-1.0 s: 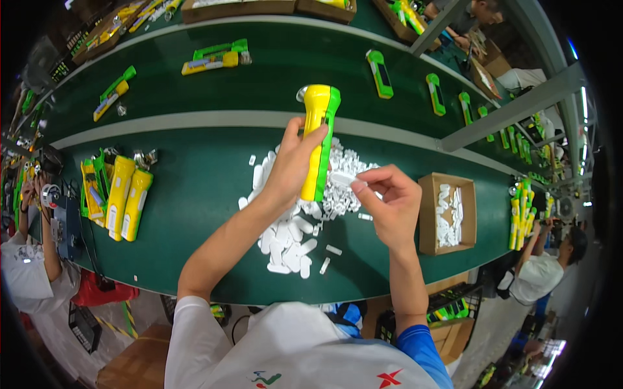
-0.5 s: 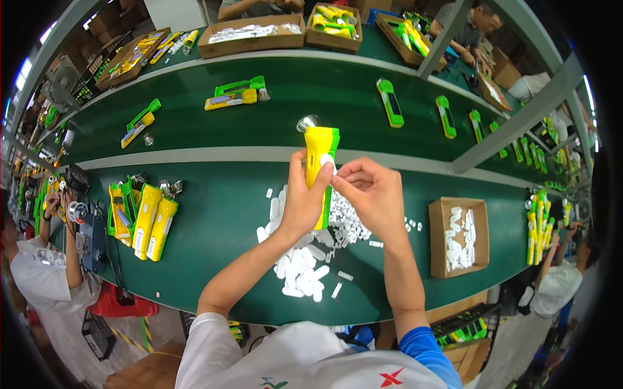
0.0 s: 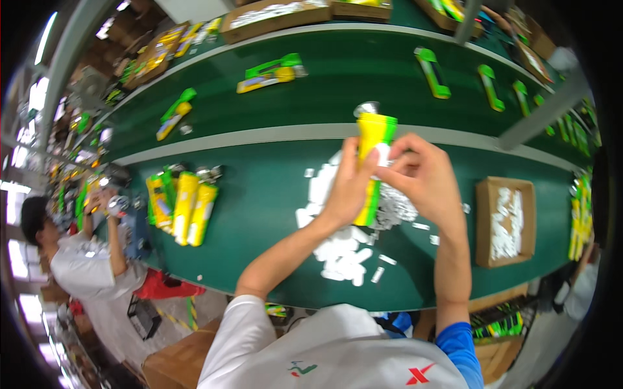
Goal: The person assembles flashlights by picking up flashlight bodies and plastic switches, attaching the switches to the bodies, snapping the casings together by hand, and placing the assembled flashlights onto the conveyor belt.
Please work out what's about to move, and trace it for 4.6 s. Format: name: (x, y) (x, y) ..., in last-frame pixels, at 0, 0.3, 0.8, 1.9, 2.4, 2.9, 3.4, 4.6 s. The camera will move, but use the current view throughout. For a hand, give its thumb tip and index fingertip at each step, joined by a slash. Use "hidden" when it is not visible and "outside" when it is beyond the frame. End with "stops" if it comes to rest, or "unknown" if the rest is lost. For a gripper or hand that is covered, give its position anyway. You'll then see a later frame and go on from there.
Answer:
yellow and green flashlight: (372, 168) (380, 171) (381, 181) (383, 175) (388, 179) (387, 175) (385, 170) (353, 157)
white oval switch plate: (383, 156) (390, 158) (389, 174) (392, 166) (396, 170) (391, 168) (389, 161) (347, 138)
left hand: (371, 149)/(375, 145) (384, 150)/(387, 147) (387, 163)/(391, 166) (399, 171)/(395, 160) (400, 173)/(396, 160) (399, 168)/(398, 151) (398, 175)/(390, 159) (341, 128)/(370, 135)
right hand: (381, 172)/(394, 161) (391, 172)/(400, 158) (400, 141)/(398, 139) (405, 135)/(403, 136) (405, 135)/(403, 135) (397, 156)/(403, 132) (403, 142)/(404, 124) (430, 210)/(434, 204)

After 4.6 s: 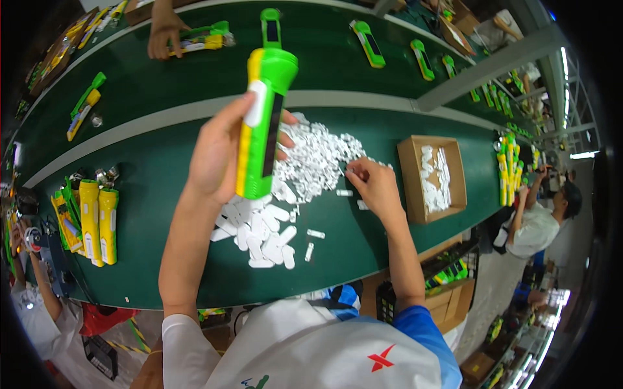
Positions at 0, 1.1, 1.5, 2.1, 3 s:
yellow and green flashlight: (263, 124) (272, 140) (281, 143) (284, 143) (287, 156)
white oval switch plate: (255, 103) (258, 124) (265, 127) (271, 140) (274, 147)
left hand: (248, 92)/(282, 99) (296, 141)/(281, 112) (300, 141)/(281, 115) (301, 154)/(274, 114) (203, 86)/(229, 93)
right hand: (351, 175)/(355, 170) (293, 136)/(289, 117) (291, 127)/(291, 95) (293, 126)/(275, 101) (294, 112)/(257, 138)

